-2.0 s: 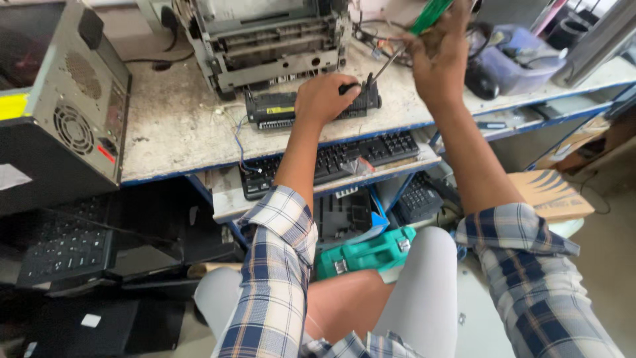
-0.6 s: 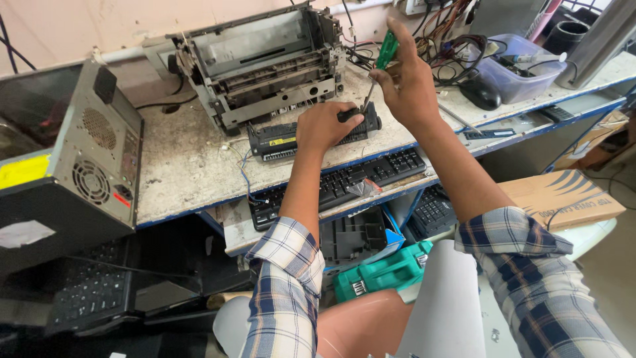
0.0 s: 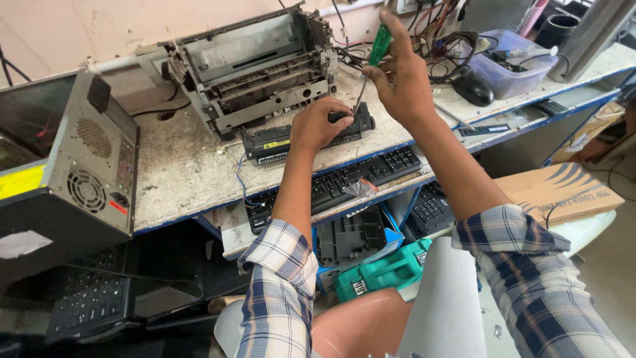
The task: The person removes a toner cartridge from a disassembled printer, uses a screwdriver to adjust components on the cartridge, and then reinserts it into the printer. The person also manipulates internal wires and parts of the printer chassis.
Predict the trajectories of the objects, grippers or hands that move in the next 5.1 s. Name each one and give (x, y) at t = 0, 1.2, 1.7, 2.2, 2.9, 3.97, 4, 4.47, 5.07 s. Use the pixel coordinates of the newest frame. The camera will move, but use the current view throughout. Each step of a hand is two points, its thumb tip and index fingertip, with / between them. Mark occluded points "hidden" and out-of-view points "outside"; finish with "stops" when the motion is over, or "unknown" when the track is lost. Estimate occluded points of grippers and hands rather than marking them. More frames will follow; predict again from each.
green-handled screwdriver: (371, 66) (372, 61) (371, 61) (368, 60) (358, 67) (350, 73) (351, 73) (353, 67) (357, 60)
left hand: (352, 122)/(349, 115) (338, 109)/(339, 101) (338, 110)/(339, 102) (335, 107)/(334, 97) (337, 113)/(336, 103) (272, 121)/(267, 111) (258, 123)/(252, 114) (239, 136)/(241, 128) (240, 134)/(242, 125)
right hand: (365, 70)/(385, 13) (372, 59)/(406, 10) (370, 57)/(404, 14) (367, 59)/(395, 14) (355, 68)/(369, 28) (347, 42)/(343, 20) (346, 42)/(344, 20) (348, 41)/(358, 30) (355, 32)/(368, 24)

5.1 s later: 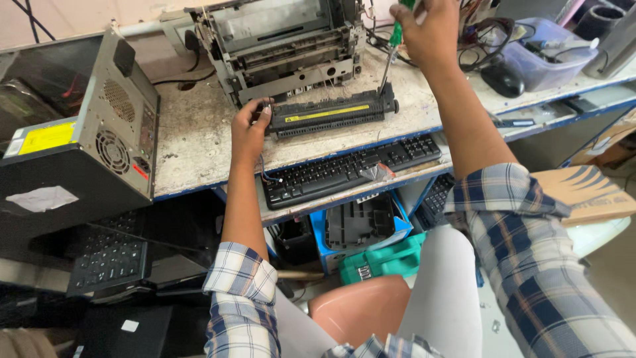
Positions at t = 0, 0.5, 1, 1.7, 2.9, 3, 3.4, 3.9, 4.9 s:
right hand: (397, 13)/(410, 4) (393, 12)/outside (390, 21)/(405, 4) (385, 20)/(388, 2) (377, 25)/outside (383, 22)/(395, 0) (392, 24)/(401, 7) (386, 25)/(399, 10) (382, 27)/(387, 6)

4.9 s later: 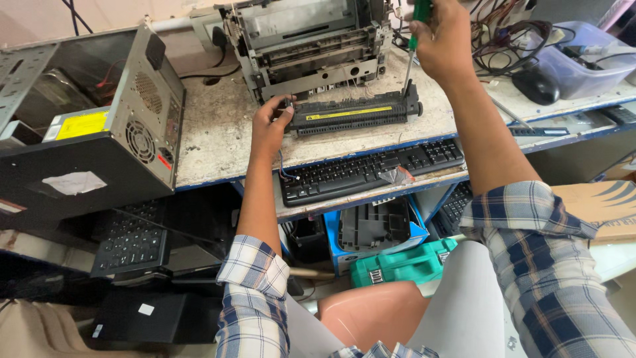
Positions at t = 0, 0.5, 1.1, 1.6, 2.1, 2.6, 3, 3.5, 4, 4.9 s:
green-handled screwdriver: (413, 45) (415, 46) (394, 40) (357, 95) (364, 97) (363, 96) (366, 95) (365, 91) stops
left hand: (292, 108)/(293, 98) (292, 108)/(293, 98) (292, 109)/(292, 97) (290, 104)/(288, 94) (213, 140)/(213, 121) (197, 137)/(193, 122) (199, 135)/(194, 122) (255, 103)/(254, 98) (288, 101)/(289, 100) (204, 138)/(208, 135)
right hand: (410, 23)/(417, 1) (416, 28)/(430, 9) (380, 37)/(386, 13) (324, 104)/(321, 87) (329, 105)/(332, 89) stops

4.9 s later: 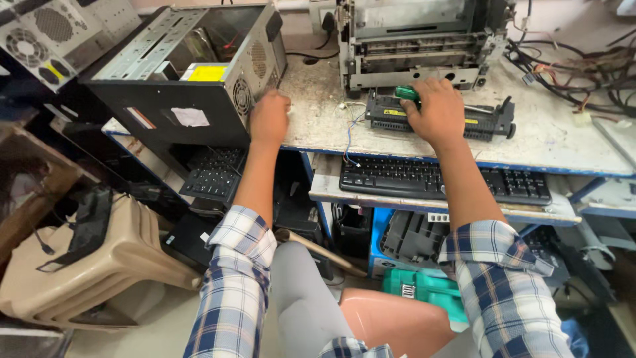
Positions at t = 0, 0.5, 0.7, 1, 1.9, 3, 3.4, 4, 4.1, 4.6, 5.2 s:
left hand: (286, 110)/(290, 108) (275, 110)/(278, 111) (276, 110)/(278, 111) (310, 91)/(312, 82) (283, 111)/(287, 109) (345, 90)/(345, 82) (311, 113)/(314, 103) (295, 105)/(297, 101) (317, 97)/(318, 88) (323, 93)/(323, 85) (308, 116)/(310, 104)

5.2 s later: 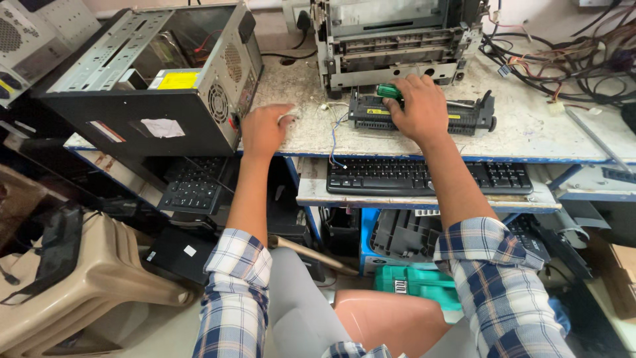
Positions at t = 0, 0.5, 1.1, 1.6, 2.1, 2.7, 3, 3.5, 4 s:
left hand: (288, 118)/(289, 106) (296, 93)/(298, 84) (291, 113)/(291, 105) (305, 87)/(303, 78) (312, 91)/(307, 84) (282, 109)/(282, 102) (286, 114)/(285, 110) (339, 85)/(338, 81) (337, 79)/(338, 81)
right hand: (386, 101)/(392, 83) (385, 100)/(391, 83) (385, 101)/(391, 85) (386, 105)/(392, 87) (384, 100)/(390, 83) (386, 100)/(391, 84) (386, 100)/(392, 83) (386, 100)/(392, 82) (383, 104)/(377, 86)

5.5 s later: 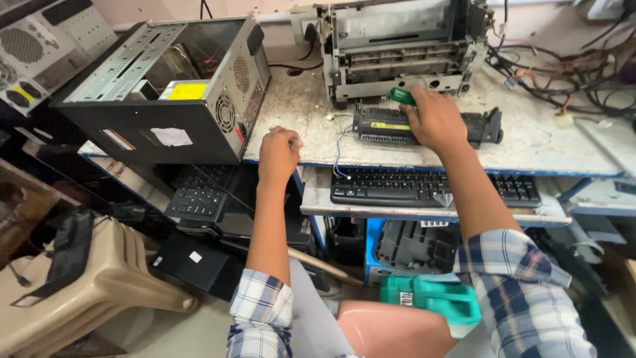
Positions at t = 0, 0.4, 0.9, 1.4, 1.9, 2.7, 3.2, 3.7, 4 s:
green-handled screwdriver: (429, 104) (433, 105) (432, 106) (436, 105) (432, 104) (436, 90) (448, 84) (446, 79) (415, 74)
left hand: (299, 139)/(298, 135) (332, 127)/(330, 118) (370, 115)/(381, 103) (367, 113)/(382, 97) (365, 117)/(368, 110) (363, 117)/(365, 103) (364, 120)/(365, 103) (359, 125)/(364, 93) (361, 122)/(361, 100)
right hand: (405, 109)/(411, 96) (409, 108)/(416, 98) (408, 109)/(411, 92) (410, 107)/(413, 88) (409, 107)/(413, 86) (418, 92)/(425, 78) (455, 70)/(459, 59) (453, 68)/(498, 43) (429, 66)/(464, 39)

